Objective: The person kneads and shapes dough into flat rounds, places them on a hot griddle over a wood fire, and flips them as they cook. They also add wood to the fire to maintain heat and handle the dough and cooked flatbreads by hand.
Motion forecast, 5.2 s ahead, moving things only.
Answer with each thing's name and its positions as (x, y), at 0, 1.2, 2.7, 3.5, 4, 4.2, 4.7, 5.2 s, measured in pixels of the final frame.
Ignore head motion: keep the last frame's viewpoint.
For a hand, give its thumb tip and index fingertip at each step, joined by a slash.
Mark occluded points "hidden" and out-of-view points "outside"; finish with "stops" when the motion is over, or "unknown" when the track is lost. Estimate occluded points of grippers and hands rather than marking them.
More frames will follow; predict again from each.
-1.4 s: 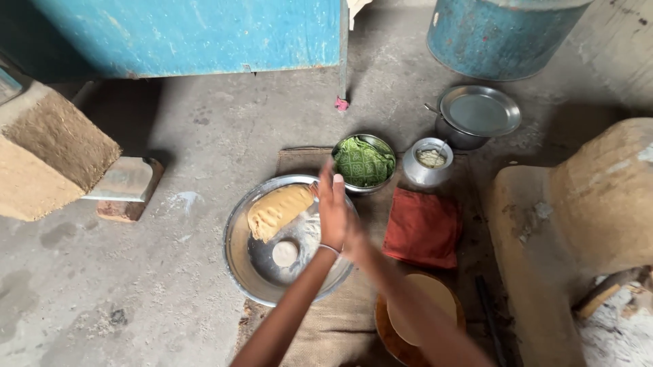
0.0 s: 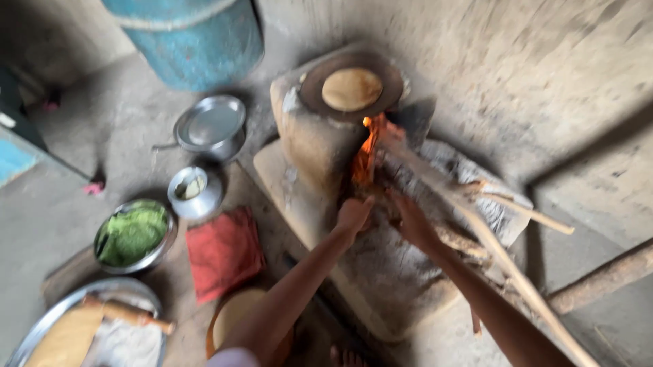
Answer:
curved rough-barked log: (423, 222) (411, 205) (411, 209) (409, 206) (410, 202) (414, 202) (424, 167) (428, 158)
left hand: (371, 200)/(363, 219) (389, 185)/(367, 194) (382, 190)/(378, 196) (382, 189)/(377, 196) (387, 187)/(381, 194) (394, 185)/(394, 195) (410, 160)/(402, 167) (391, 188)/(393, 182)
right hand: (387, 221)/(390, 191) (416, 216)/(411, 219) (446, 183)/(445, 171) (457, 207)/(472, 185) (452, 202)/(462, 182) (444, 196)/(454, 183) (441, 193)/(436, 175) (439, 192)/(442, 168)

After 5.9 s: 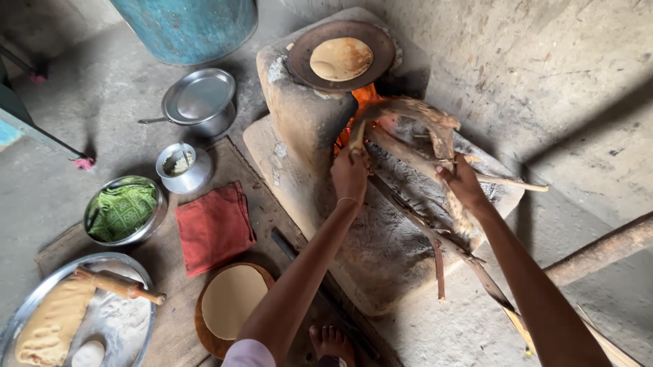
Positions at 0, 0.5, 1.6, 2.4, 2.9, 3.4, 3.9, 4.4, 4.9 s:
curved rough-barked log: (442, 133) (451, 133) (435, 158) (444, 163) (439, 153) (439, 158) (444, 155) stops
long thin dark forked stick: (437, 236) (437, 236) (437, 236) (437, 236) (440, 231) (438, 235) (423, 231) (415, 228) (410, 234)
short wooden stick: (357, 138) (366, 124) (431, 97) stops
left hand: (353, 148)/(360, 152) (363, 136)/(371, 144) (425, 213)/(418, 200) (434, 219)/(425, 199) (407, 209)/(405, 211) (408, 201)/(390, 200) (391, 196)/(379, 194) (391, 190)/(380, 189) (385, 194)/(374, 191)
right hand: (436, 171)/(444, 157) (439, 164)/(452, 148) (430, 177)/(420, 183) (451, 175)/(448, 180) (432, 173)/(430, 177) (423, 179)/(430, 177) (429, 175)/(437, 175) stops

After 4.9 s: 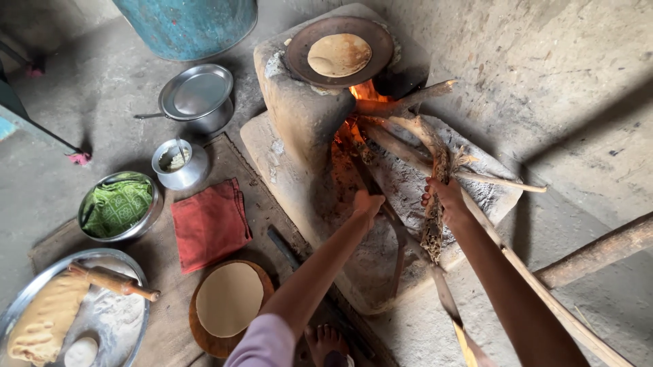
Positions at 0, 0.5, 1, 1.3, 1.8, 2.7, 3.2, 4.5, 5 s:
long thin dark forked stick: (405, 236) (404, 235) (396, 232) (391, 254) (413, 282) (421, 204) (420, 199) (442, 215) (442, 215)
left hand: (381, 195)/(370, 192) (381, 198)/(370, 196) (374, 192)/(365, 191) (372, 203)/(366, 209) (390, 222)/(392, 222) (399, 176)/(397, 179) (403, 181)/(397, 181) (423, 210)/(415, 200) (430, 234)/(420, 218)
right hand: (427, 178)/(437, 178) (428, 180)/(435, 178) (430, 183)/(436, 185) (432, 184)/(441, 186) (434, 179)/(436, 187) (428, 183)/(431, 190) (430, 183)/(433, 187) (440, 196)/(446, 193) (454, 217)/(473, 207)

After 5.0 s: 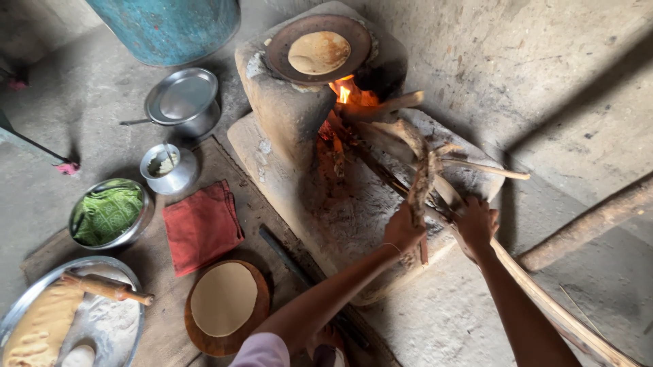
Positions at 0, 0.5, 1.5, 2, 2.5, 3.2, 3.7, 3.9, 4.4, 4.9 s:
browned round flatbread: (319, 53) (319, 53) (319, 53) (319, 53) (328, 65) (330, 51) (318, 45) (321, 28) (322, 49) (321, 52)
left hand: (426, 231)/(415, 215) (433, 227)/(423, 213) (433, 216)/(413, 194) (376, 112)/(374, 97) (320, 74)/(327, 71) (327, 43)/(324, 43) (311, 4)/(310, 5) outside (330, 45)/(329, 44) (333, 57)/(332, 47)
right hand: (449, 213)/(468, 202) (451, 215)/(464, 211) (455, 199)/(462, 194) (382, 139)/(370, 143) (403, 122)/(387, 129) (402, 157)/(386, 157) (402, 167)/(385, 164) stops

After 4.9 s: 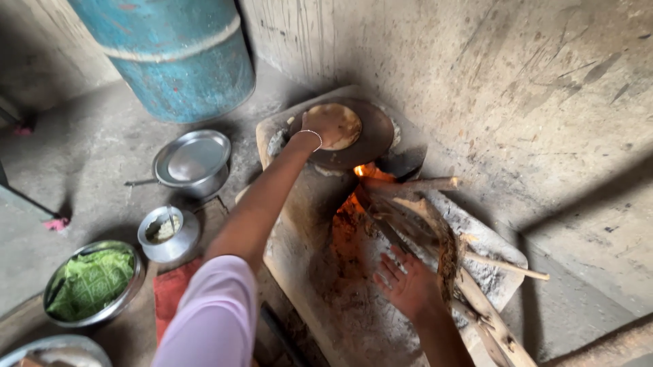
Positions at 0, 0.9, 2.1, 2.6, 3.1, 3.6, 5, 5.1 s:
browned round flatbread: (334, 125) (326, 136) stops
left hand: (345, 131)/(343, 120) (357, 203)/(355, 192) (313, 223)/(321, 212) (329, 185)/(334, 178) (297, 262)/(297, 227) (297, 285)/(295, 239) (338, 241)/(346, 226) (338, 241)/(345, 225)
right hand: (411, 257)/(393, 250) (365, 235)/(367, 214) (357, 224)/(352, 214) (328, 238)/(337, 199) (355, 215)/(351, 193) (340, 227)/(342, 213) (329, 242)/(330, 234) (320, 242)/(332, 232)

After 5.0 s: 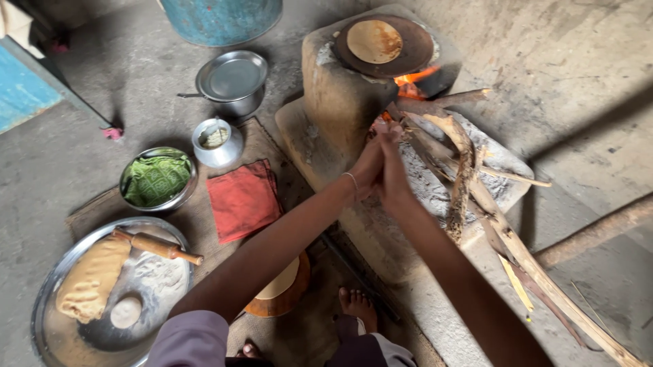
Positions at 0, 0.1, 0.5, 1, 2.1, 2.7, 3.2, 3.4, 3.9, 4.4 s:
left hand: (396, 129)/(397, 126) (396, 130)/(395, 126) (376, 131)/(385, 121) (376, 128)/(381, 119) (369, 128)/(371, 119) (365, 129)/(370, 123) (360, 131)/(362, 122) (356, 133)/(350, 121) (311, 138)/(310, 139) (278, 119)/(285, 114)
right hand: (387, 132)/(380, 136) (380, 131)/(381, 134) (368, 126)/(380, 125) (360, 125)/(385, 118) (358, 128)/(376, 118) (354, 130)/(374, 120) (349, 132)/(366, 120) (342, 137)/(349, 123) (362, 152)/(360, 163) (326, 184)/(332, 168)

